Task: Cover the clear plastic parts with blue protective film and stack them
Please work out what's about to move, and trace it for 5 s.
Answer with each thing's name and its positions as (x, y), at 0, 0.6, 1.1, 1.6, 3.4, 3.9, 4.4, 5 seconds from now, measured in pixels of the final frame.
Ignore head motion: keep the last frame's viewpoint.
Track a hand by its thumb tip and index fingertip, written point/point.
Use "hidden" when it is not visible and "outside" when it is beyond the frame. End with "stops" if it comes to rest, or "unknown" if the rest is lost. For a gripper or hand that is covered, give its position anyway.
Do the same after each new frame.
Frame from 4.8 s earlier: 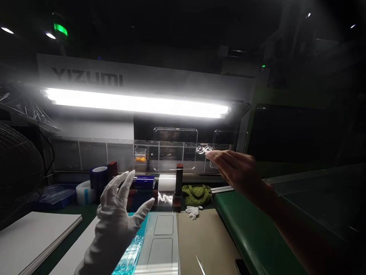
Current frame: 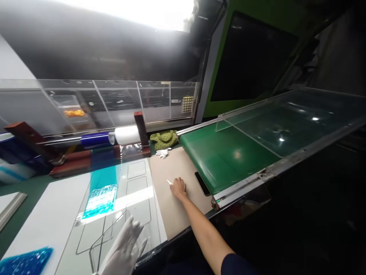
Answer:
clear plastic panel: (113, 241) (137, 264) (157, 269) (158, 272) hidden outside outside outside
white craft knife: (173, 186) (168, 238) (178, 251) (178, 256) (185, 198) stops
red air blow gun: hidden hidden hidden hidden hidden (297, 236) outside outside
left hand: (135, 248)/(127, 214) outside/(133, 220) outside/(155, 217) outside/(157, 219) unknown
right hand: (172, 185)/(173, 183) (168, 241)/(154, 237) outside/(172, 239) outside/(164, 250) unknown

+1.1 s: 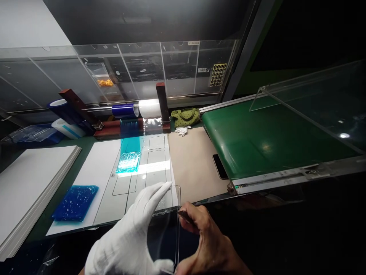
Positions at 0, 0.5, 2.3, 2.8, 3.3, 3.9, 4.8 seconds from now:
clear plastic panel: (166, 228) (167, 230) hidden outside outside outside outside
white craft knife: (188, 218) (187, 221) (200, 176) stops
red air blow gun: hidden hidden hidden (345, 252) outside outside hidden
right hand: outside/(183, 208) outside/(175, 213) unknown

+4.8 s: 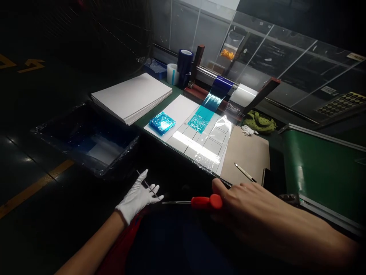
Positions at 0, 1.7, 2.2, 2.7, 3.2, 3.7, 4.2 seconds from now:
clear plastic panel: (148, 186) hidden hidden (210, 167) (217, 176) (221, 151) (212, 144)
red air blow gun: (207, 203) (275, 236) hidden hidden hidden hidden hidden
right hand: (218, 203)/(219, 200) (267, 214)/(268, 215) (252, 207)/(254, 208) (248, 206)/(253, 183) (224, 201)/(235, 158) (224, 162)/(235, 138) (214, 151)/(220, 134)

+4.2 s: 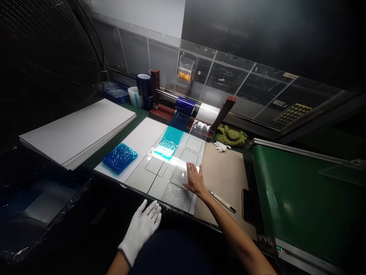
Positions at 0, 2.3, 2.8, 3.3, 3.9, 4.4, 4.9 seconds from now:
blue protective film strip: (170, 141) hidden hidden (167, 142) (157, 157) stops
right hand: (184, 183)/(186, 163) (191, 185)/(196, 169) (189, 185)/(192, 171) (163, 157)/(164, 161) (140, 197)/(145, 205) (144, 200)/(144, 205) (201, 203)/(199, 201)

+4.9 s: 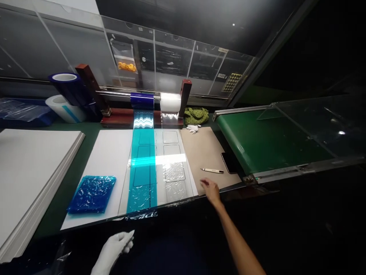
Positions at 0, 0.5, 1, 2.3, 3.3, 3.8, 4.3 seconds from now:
white craft knife: (212, 170) (207, 169) (179, 175) (211, 183) (197, 199) (183, 190) (151, 182)
left hand: (138, 229)/(133, 241) (162, 193)/(163, 186) (159, 195)/(164, 184) (172, 196)/(170, 191) unknown
right hand: (200, 183)/(198, 183) (205, 167)/(203, 169) (173, 175)/(172, 179) (206, 181)/(204, 182) (194, 196)/(193, 197) (181, 188)/(179, 189) (144, 181)/(145, 184)

